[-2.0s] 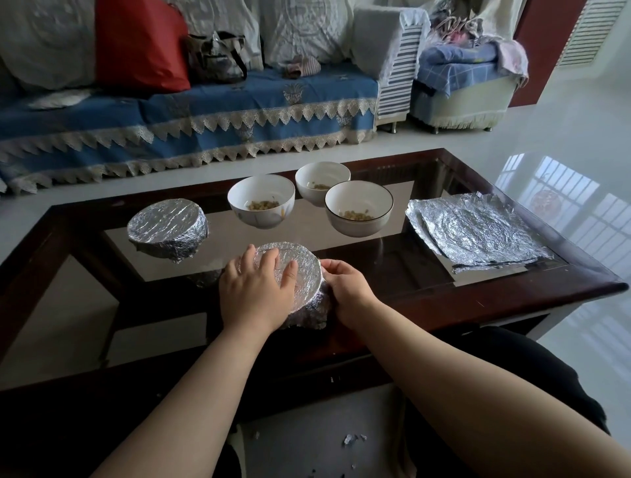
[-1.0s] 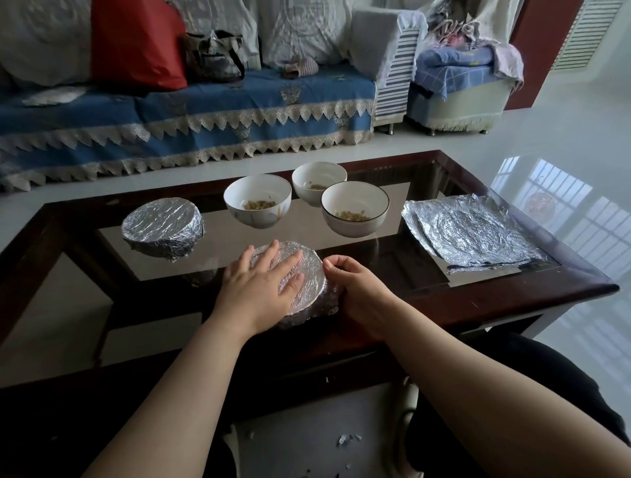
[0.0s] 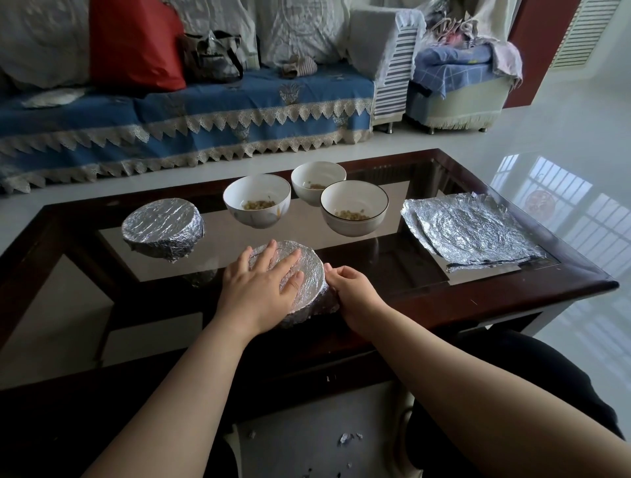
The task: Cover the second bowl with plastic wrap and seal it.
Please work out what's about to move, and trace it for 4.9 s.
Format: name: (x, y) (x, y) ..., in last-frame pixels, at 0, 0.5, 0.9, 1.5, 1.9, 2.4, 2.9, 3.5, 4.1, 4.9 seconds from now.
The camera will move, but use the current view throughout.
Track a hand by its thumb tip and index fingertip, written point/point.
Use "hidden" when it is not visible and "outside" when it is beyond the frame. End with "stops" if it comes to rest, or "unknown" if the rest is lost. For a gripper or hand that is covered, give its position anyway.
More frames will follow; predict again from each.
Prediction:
left hand: (299, 272)/(298, 245) (298, 271)/(294, 244) (298, 270)/(293, 244) (300, 267)/(273, 244) (288, 266)/(251, 250) (286, 266)/(253, 249) (286, 266)/(255, 251) (286, 266)/(257, 247) (286, 260)/(250, 250) (277, 259)/(251, 251)
right hand: (320, 264)/(324, 281) (320, 262)/(318, 272) (316, 262)/(319, 263) (310, 262)/(309, 264) (325, 260)/(319, 267) (322, 264)/(317, 279) (309, 269)/(310, 276) (318, 272)/(312, 276) (327, 265)/(310, 289) (321, 269)/(318, 282)

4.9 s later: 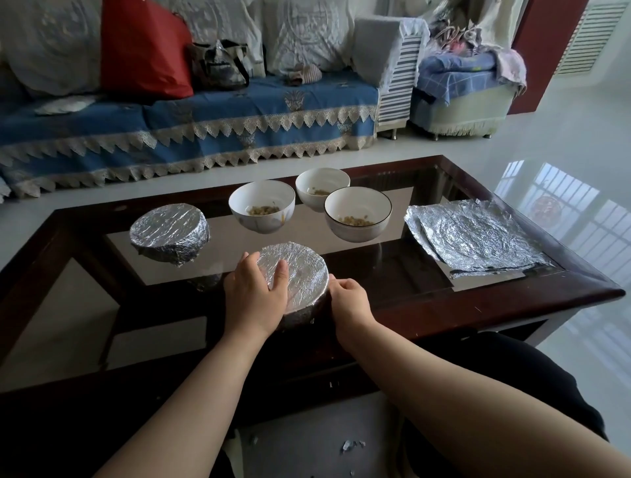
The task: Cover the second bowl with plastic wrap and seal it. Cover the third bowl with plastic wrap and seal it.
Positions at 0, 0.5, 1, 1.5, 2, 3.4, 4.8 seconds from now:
foil-covered bowl: (291, 282) (290, 281) (291, 280) (277, 281) (187, 290) (134, 300) (134, 300)
white bowl with food: (262, 206) (262, 206) (262, 206) (262, 206) (262, 206) (263, 210) (322, 273)
left hand: (281, 264)/(256, 256) (283, 261)/(252, 251) (284, 256)/(252, 248) (226, 260)/(247, 273) (106, 295)/(135, 304) (242, 230)/(232, 224) (301, 232)/(283, 227)
right hand: (324, 274)/(321, 287) (326, 297)/(324, 281) (326, 297)/(323, 282) (304, 263)/(302, 280) (213, 286)/(214, 297) (277, 218)/(280, 221) (445, 263)/(435, 261)

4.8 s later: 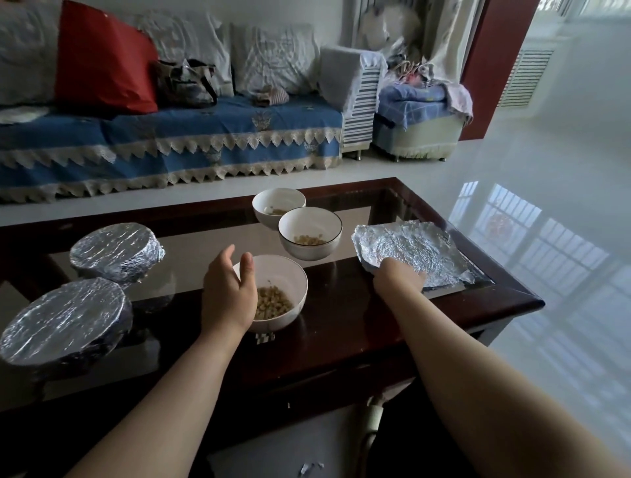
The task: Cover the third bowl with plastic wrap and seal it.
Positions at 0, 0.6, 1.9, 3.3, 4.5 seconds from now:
white bowl with food: (269, 293) (262, 297) (259, 298) stops
aluminum foil sheet: (412, 252) (296, 240) (271, 285) (260, 300) (259, 306)
left hand: (247, 253)/(232, 247) (213, 232)/(220, 247) (277, 279)/(264, 248) (257, 279)/(257, 253) (243, 274)/(244, 257)
right hand: (390, 280)/(382, 278) (289, 280)/(276, 260) (313, 282)/(317, 271) (263, 289)/(260, 259) (265, 274)/(259, 257)

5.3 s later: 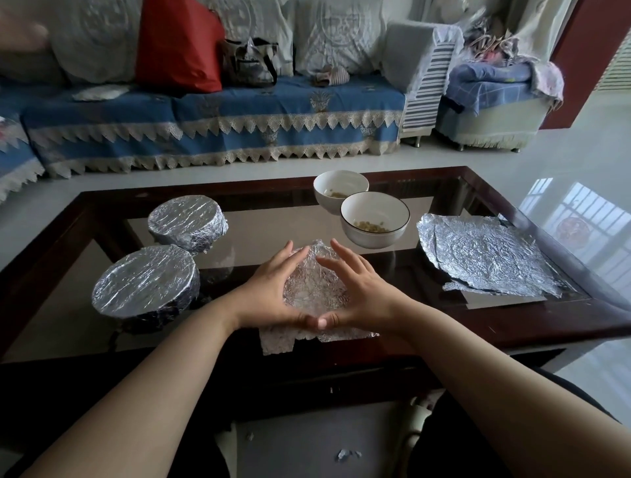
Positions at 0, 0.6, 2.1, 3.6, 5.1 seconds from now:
left hand: (321, 326)/(310, 245) (312, 342)/(309, 243) (342, 296)/(333, 251) stops
right hand: (314, 326)/(314, 255) (312, 329)/(316, 261) (332, 265)/(337, 263) (342, 262)/(343, 283) (346, 286)/(343, 280)

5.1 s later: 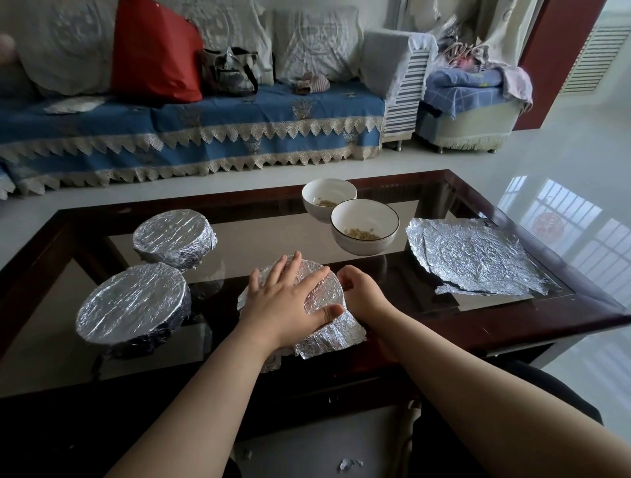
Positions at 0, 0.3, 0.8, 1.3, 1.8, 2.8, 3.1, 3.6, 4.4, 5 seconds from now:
aluminum foil sheet: (305, 305) (304, 305) (304, 304) (303, 305) (302, 306) (300, 305) (300, 305) (295, 314) stops
left hand: (342, 306)/(326, 262) (340, 303)/(324, 260) (341, 301)/(322, 259) (340, 301)/(322, 260) (340, 300)/(321, 259) (339, 301)/(322, 259) (340, 300)/(321, 260) (332, 300)/(316, 260) (342, 322)/(329, 269) (344, 322)/(329, 270)
right hand: (341, 295)/(338, 289) (348, 283)/(336, 286) (331, 278)/(333, 293) (331, 282)/(327, 297) (335, 284)/(329, 309) (335, 292)/(337, 280) (348, 290)/(332, 285) (327, 281)/(323, 283) (338, 297)/(321, 293) (337, 285)/(341, 303)

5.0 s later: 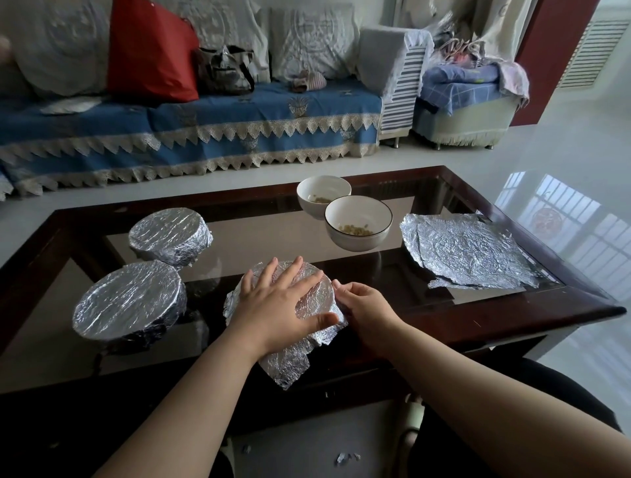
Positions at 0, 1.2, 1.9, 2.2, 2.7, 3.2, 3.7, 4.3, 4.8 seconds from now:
aluminum foil sheet: (289, 311) (288, 310) (285, 310) (285, 309) (284, 306) (286, 306) (287, 305) (279, 302) (284, 299)
left hand: (335, 315)/(322, 265) (336, 308)/(320, 262) (334, 304)/(320, 264) (329, 288)/(311, 258) (326, 309)/(306, 261) (327, 308)/(306, 261) (327, 307)/(305, 260) (313, 278)/(297, 259) (294, 276)/(275, 268)
right hand: (330, 281)/(334, 298) (322, 280)/(319, 291) (329, 283)/(327, 285) (323, 279)/(323, 281) (329, 276)/(332, 298) (330, 281)/(336, 303) (328, 290)/(332, 288) (317, 280)/(320, 286) (320, 277)/(316, 292)

